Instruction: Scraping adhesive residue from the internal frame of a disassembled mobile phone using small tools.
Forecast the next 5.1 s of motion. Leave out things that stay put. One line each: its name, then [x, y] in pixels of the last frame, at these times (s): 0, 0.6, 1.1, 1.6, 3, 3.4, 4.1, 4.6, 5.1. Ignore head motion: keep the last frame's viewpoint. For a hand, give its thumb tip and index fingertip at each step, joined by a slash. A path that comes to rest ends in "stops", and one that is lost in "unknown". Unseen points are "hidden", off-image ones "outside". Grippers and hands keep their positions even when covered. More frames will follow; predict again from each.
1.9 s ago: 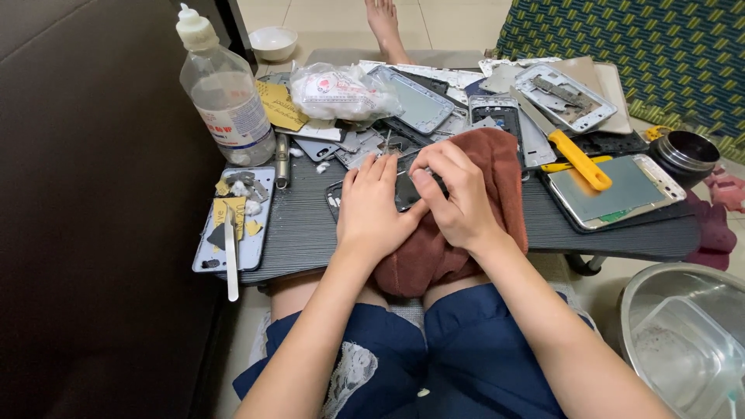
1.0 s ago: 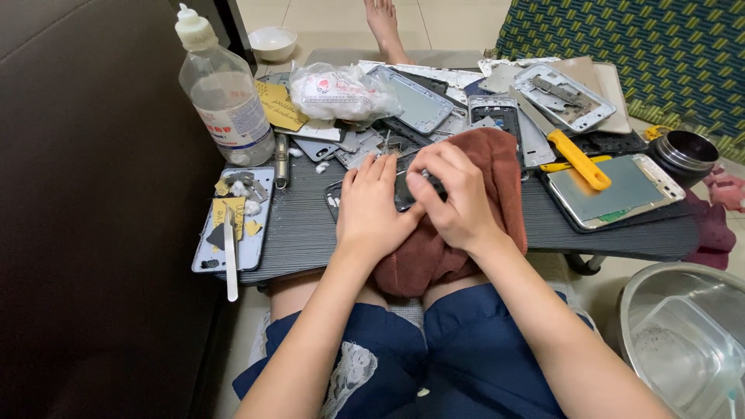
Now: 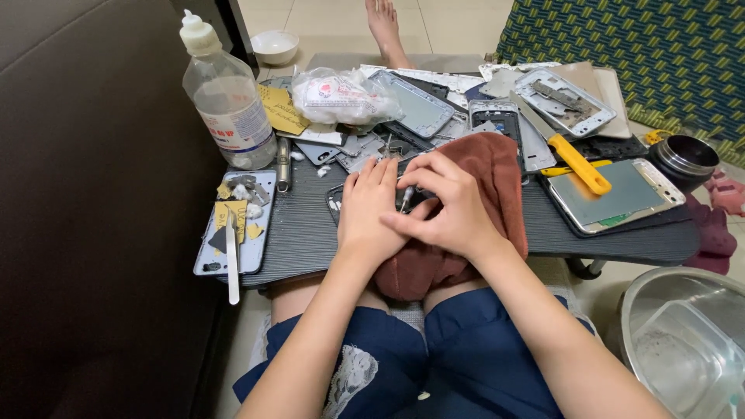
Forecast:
small metal precision screwdriver: [407, 198] [407, 199] [418, 188] [415, 190] [424, 185] stops
left hand: [429, 211]/[395, 162] [419, 211]/[395, 161] [407, 210]/[395, 159] [408, 209]/[394, 159] [414, 208]/[394, 162] stops
right hand: [384, 215]/[401, 189] [387, 208]/[399, 190] [396, 199]/[403, 186] [395, 198]/[402, 184] [400, 190]/[409, 183] [397, 191]/[407, 185] [396, 195]/[405, 185] [401, 186]/[411, 181] [399, 189]/[409, 182]

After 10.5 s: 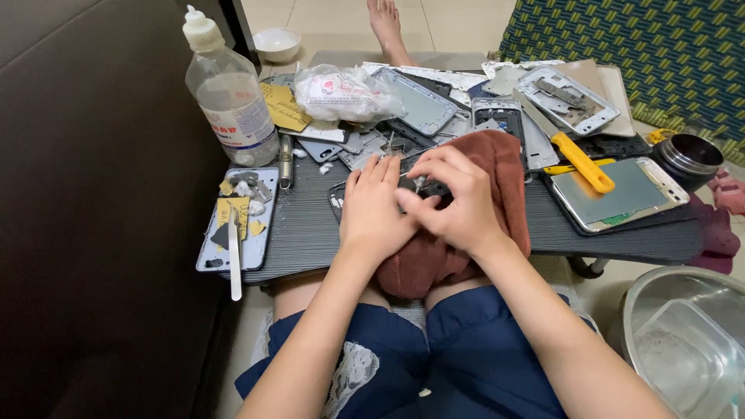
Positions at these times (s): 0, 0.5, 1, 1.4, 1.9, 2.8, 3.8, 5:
small metal precision screwdriver: [419, 184] [415, 191] [416, 192] [416, 193] [410, 198] [416, 189] [412, 195] [417, 184]
right hand: [399, 193]/[408, 179] [398, 197]/[406, 183] [396, 203]/[405, 186] [395, 204]/[405, 184] [393, 209]/[403, 189] [398, 201]/[406, 182] [394, 208]/[403, 186] [397, 196]/[405, 178]

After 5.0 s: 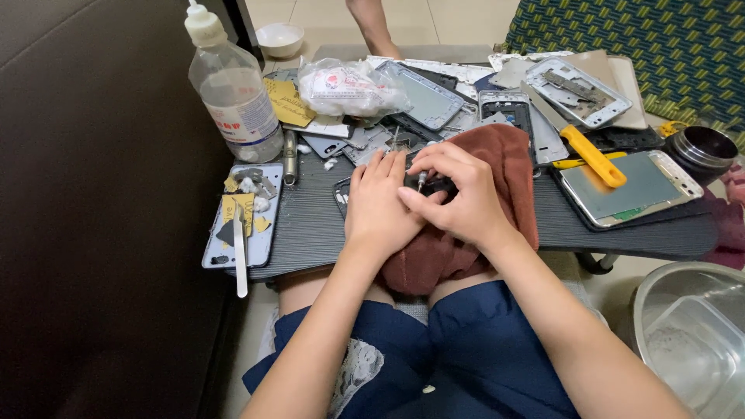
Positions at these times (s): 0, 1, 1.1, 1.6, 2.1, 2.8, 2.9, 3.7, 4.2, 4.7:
small metal precision screwdriver: [421, 180] [419, 189] [424, 181] [418, 190] [416, 194] [420, 189] [422, 189] [419, 190] [417, 194] [415, 197]
right hand: [402, 193]/[410, 174] [399, 201]/[408, 180] [401, 196]/[410, 177] [399, 202]/[409, 182] [398, 206]/[408, 185] [401, 203]/[411, 181] [400, 204]/[409, 182] [398, 205]/[409, 184] [397, 207]/[409, 185] [398, 211]/[408, 187]

